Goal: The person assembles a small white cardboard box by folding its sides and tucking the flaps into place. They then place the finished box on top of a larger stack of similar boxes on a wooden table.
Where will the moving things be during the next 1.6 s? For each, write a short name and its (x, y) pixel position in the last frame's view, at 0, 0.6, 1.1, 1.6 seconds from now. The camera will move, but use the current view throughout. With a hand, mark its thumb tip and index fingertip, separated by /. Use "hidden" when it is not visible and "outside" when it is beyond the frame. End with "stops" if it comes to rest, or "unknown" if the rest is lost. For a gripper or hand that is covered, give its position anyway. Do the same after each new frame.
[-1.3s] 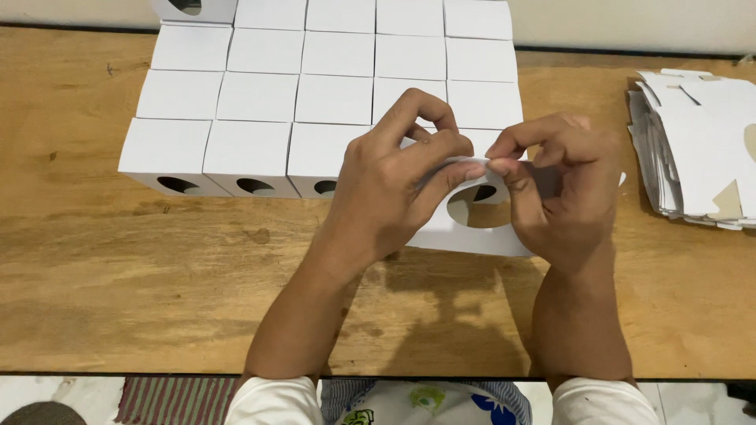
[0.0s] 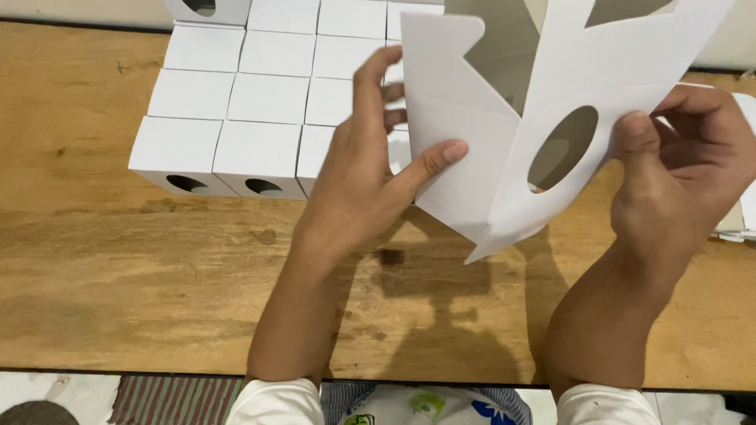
white cardboard box blank with oval window: (526, 128) (520, 164) (495, 255) (491, 206)
left hand: (464, 142)/(403, 53) (462, 166)/(454, 132) (492, 235)/(467, 224) (454, 188)/(431, 176)
right hand: (631, 109)/(651, 112) (707, 108)/(734, 91) (519, 219)/(515, 213) (552, 162)/(626, 147)

